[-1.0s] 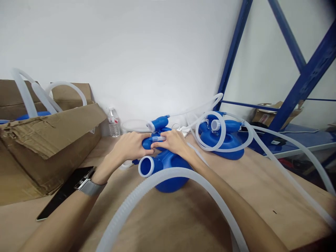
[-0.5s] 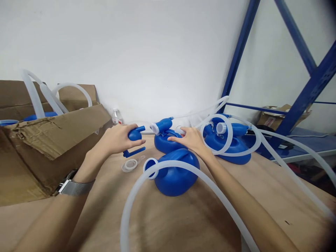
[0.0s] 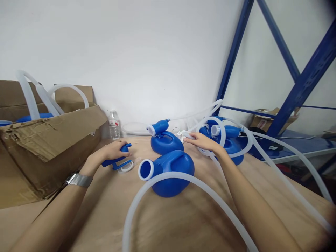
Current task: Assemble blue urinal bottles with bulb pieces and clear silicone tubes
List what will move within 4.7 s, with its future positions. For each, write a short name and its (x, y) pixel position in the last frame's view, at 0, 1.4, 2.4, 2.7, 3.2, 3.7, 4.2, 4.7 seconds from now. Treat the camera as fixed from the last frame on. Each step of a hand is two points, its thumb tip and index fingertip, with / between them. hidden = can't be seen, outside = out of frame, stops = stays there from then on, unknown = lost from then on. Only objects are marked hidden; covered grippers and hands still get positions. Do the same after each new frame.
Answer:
blue urinal bottle: (171, 173) (171, 173) (171, 173) (171, 173) (171, 173) (160, 174) (180, 169) (180, 170)
blue bulb piece with handle: (116, 155) (108, 162) stops
clear silicone tube: (176, 175) (212, 186) (184, 195) (189, 192) (190, 218) (183, 221) (197, 231) (197, 231)
white plastic ring: (146, 169) (146, 169) (146, 169) (142, 166) (136, 160) (129, 154) (153, 148) (153, 155)
right hand: (182, 138)/(190, 143) (207, 115)/(207, 99) (199, 102)/(206, 99) (189, 110)/(187, 105) (181, 142)/(173, 129) (177, 147)/(170, 140) (154, 163)/(152, 142) (150, 167)/(158, 156)

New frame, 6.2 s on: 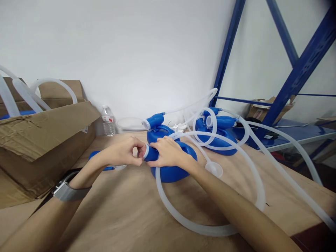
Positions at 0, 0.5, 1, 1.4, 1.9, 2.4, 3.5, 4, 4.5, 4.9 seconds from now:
blue urinal bottle: (173, 164) (174, 163) (174, 164) (173, 164) (175, 164) (174, 164) (177, 161) (179, 160) stops
white plastic ring: (146, 151) (147, 149) (148, 150) (147, 151) (147, 151) (147, 151) (150, 148) (153, 147) stops
left hand: (138, 159)/(139, 161) (150, 157)/(142, 154) (144, 157)/(144, 155) (143, 160)/(143, 157) (140, 159)/(141, 162) (139, 158)/(138, 162) (142, 156)/(143, 160) (145, 153)/(148, 157) (147, 155)/(146, 159) (150, 156)/(149, 159)
right hand: (146, 164)/(152, 150) (144, 161)/(149, 147) (146, 158)/(150, 147) (145, 158)/(151, 151) (144, 157)/(151, 150) (144, 157)/(150, 150) (154, 143)/(155, 148) (157, 138)/(157, 147) (156, 138)/(155, 145) (153, 138)/(155, 146)

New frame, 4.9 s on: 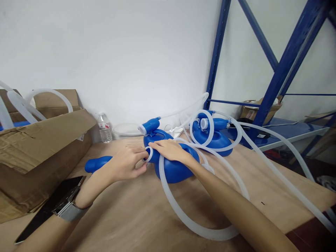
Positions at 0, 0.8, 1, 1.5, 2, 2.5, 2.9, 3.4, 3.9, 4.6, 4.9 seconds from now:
blue urinal bottle: (175, 165) (173, 164) (174, 164) (166, 167) (99, 140) (106, 142) (105, 144) (108, 145) (112, 148) (128, 148) (131, 153)
clear silicone tube: (187, 220) (187, 219) (194, 217) (206, 215) (188, 210) (176, 219) (172, 222) stops
white plastic ring: (148, 154) (128, 167) (122, 172) stops
clear funnel cap with strap: (208, 170) (208, 170) (208, 170) (208, 170) (208, 170) (208, 170) (208, 170) (208, 170) (187, 163) (211, 184) (211, 184)
left hand: (145, 161)/(145, 164) (125, 172)/(127, 173) (135, 166)/(141, 156) (150, 162)/(151, 150) (83, 119)/(74, 116) (105, 125)/(93, 124) (108, 132)/(98, 129) (113, 139)/(104, 137) (124, 144)/(118, 138) (137, 151)/(135, 140) (141, 162)/(143, 143)
right hand: (149, 143)/(152, 151) (152, 144)/(154, 147) (163, 139)/(164, 141) (172, 131)/(169, 136) (161, 145)/(161, 148) (153, 160)/(164, 164) (173, 147)/(171, 142) (208, 168)/(203, 154) (186, 165)/(185, 156) (140, 176)/(139, 151) (141, 167)/(147, 142)

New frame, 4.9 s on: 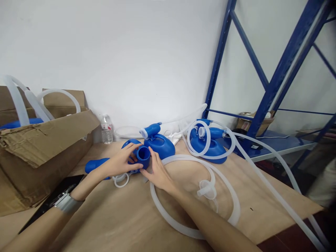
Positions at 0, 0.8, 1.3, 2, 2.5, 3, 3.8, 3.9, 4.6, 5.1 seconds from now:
blue urinal bottle: (134, 155) (136, 156) (135, 157) (133, 157) (132, 158) (135, 157) (136, 160) stops
white plastic ring: (121, 180) (121, 181) (142, 160) (133, 158) (136, 160) (138, 159) (151, 156) stops
left hand: (143, 164)/(145, 146) (125, 176)/(126, 175) (139, 152)/(139, 154) (136, 150)/(139, 150) (135, 152)/(140, 150) (134, 150)/(131, 151) (146, 169)/(145, 149) stops
right hand: (142, 169)/(149, 145) (147, 163)/(153, 144) (142, 167)/(146, 147) (145, 151)/(136, 148) (141, 156)/(141, 144) (141, 157)/(142, 143) (150, 147)/(149, 151) (146, 151)/(149, 148) (158, 143)/(148, 152) (155, 144)/(149, 151)

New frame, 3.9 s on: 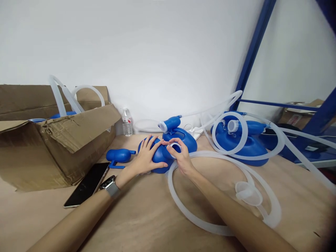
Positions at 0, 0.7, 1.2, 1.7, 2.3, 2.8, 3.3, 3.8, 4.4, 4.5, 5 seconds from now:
blue urinal bottle: (156, 155) (158, 154) (158, 155) (159, 155) (164, 155) (163, 154) (165, 150) (164, 155) (161, 154) (161, 154) (159, 154)
clear cap with strap: (137, 171) (137, 171) (137, 171) (137, 171) (137, 171) (137, 171) (169, 160) (177, 156) (177, 162) (177, 164) (170, 164)
left hand: (167, 166)/(164, 141) (167, 166)/(165, 142) (168, 166)/(164, 142) (167, 167)/(164, 142) (155, 160)/(154, 147) (141, 172)/(145, 171) (162, 148)/(158, 148) (174, 145)/(166, 148) (160, 142)/(157, 143) (152, 147)/(150, 146) (129, 163)/(130, 152)
right hand: (167, 145)/(170, 142) (180, 137)/(169, 146) (177, 138)/(169, 145) (171, 154)/(168, 145) (170, 154)/(167, 146) (168, 154)/(166, 145) (171, 162)/(164, 142) (170, 155)/(164, 142) (171, 148)/(164, 144) (169, 152)/(163, 144) (160, 166)/(165, 138)

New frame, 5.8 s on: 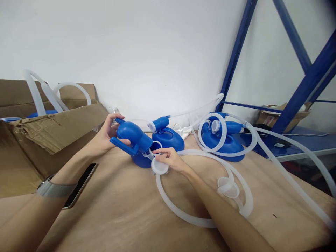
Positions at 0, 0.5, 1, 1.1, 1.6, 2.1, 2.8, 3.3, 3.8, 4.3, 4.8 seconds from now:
blue urinal bottle: (144, 155) (144, 155) (144, 155) (144, 155) (143, 151) (147, 144) (144, 144) (139, 148) stops
blue bulb piece with handle: (131, 137) (136, 142) (142, 156) (143, 166) (116, 160) (117, 160) (121, 158) (115, 160) (111, 162) (116, 167) (135, 166)
white plastic ring: (156, 148) (156, 148) (156, 148) (156, 148) (157, 148) (171, 142) (170, 141) (153, 144) stops
clear cap with strap: (160, 165) (181, 145) (168, 171) (168, 173) (165, 172) (165, 172) (165, 172) (165, 172) (165, 172) (170, 167) (160, 161)
left hand: (131, 141)/(125, 119) (132, 143)/(118, 131) (137, 157)/(135, 140) (137, 164)/(143, 144) (117, 150)/(117, 148) (120, 150)/(121, 150) (125, 149)/(126, 149) (119, 156)/(123, 146) (114, 160)/(111, 155) (118, 171)/(124, 160) (137, 169)/(138, 158)
right hand: (154, 156)/(151, 153) (179, 135)/(173, 138) (162, 167)/(165, 162) (160, 164)/(166, 162) (150, 156)/(152, 140) (160, 145)/(170, 131) (160, 143)/(170, 132) (146, 149)/(151, 136) (158, 142)/(162, 149) (172, 172)/(171, 163) (152, 168)/(158, 155)

